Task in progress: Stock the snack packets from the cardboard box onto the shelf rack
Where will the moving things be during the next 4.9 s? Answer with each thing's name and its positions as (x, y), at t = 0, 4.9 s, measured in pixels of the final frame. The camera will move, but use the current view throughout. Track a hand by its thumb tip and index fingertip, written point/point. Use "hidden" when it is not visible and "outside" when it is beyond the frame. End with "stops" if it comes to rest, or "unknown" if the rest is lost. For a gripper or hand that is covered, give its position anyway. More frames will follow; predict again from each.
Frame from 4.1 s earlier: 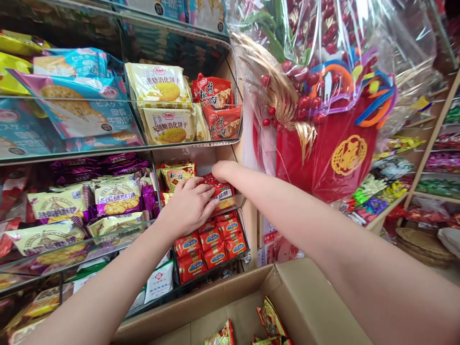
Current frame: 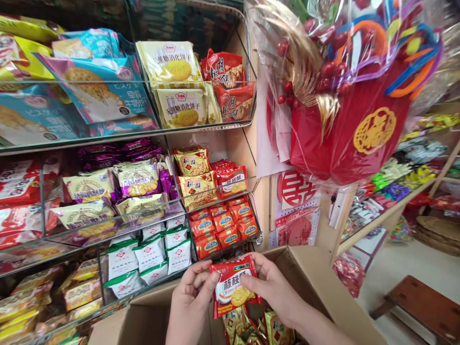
red walnut cookie packet: (234, 286) (212, 152)
left hand: (218, 274)/(211, 265) (207, 308)/(214, 300)
right hand: (241, 278)/(238, 266) outside

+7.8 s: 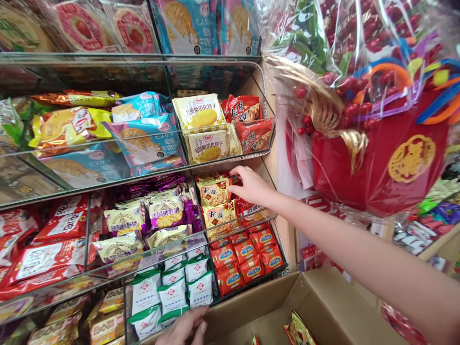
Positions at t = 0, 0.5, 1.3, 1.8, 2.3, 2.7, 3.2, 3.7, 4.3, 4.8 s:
yellow peach cookie packet: hidden hidden (248, 327) (252, 335) (254, 296) (234, 305) (251, 316) (249, 322) (232, 307) (252, 211)

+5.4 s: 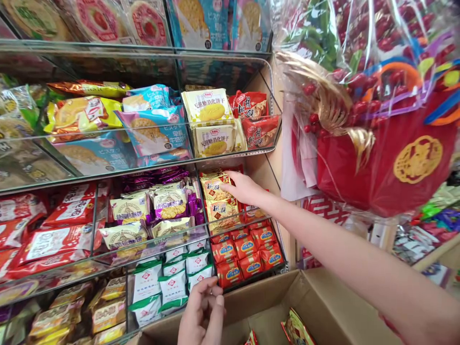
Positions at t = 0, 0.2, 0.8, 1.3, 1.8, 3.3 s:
red walnut cookie packet: hidden hidden outside outside outside (250, 339)
left hand: (221, 294)/(215, 281) (222, 296)/(220, 282) (219, 286)/(216, 276) (223, 290)/(221, 282) (219, 290)/(219, 281) (250, 313)/(243, 294)
right hand: (222, 184)/(222, 173) (223, 187)/(226, 167) outside outside outside outside

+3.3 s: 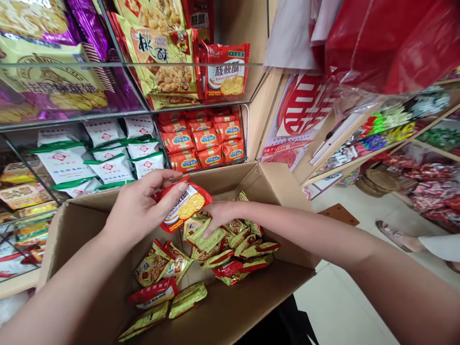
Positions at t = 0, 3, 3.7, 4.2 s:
red walnut cookie packet: (184, 205) (223, 238) (231, 232) (231, 232)
yellow cookie packet with red edges: hidden (154, 172) (185, 151) (170, 177)
left hand: (187, 188)/(184, 176) (150, 170)/(149, 167) (146, 161)/(173, 168) (146, 162)/(148, 146)
right hand: (206, 236)/(197, 214) (225, 231)/(223, 227) (205, 164)/(194, 149) (186, 184)/(190, 165)

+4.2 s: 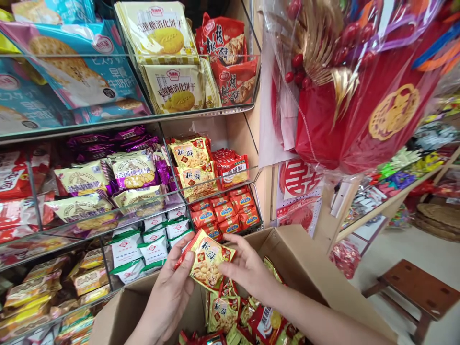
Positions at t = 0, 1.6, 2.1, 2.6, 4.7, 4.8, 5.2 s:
yellow cookie packet with red edges: (208, 260) (211, 140) hidden hidden hidden hidden hidden
yellow peach cookie packet: (223, 311) (223, 311) (223, 311) (220, 309) (210, 142) stops
right hand: (221, 267)/(221, 244) (201, 126)/(204, 123) (227, 190)/(227, 193) (228, 310)/(235, 300) (211, 139)/(213, 135) (211, 139)/(213, 135) unknown

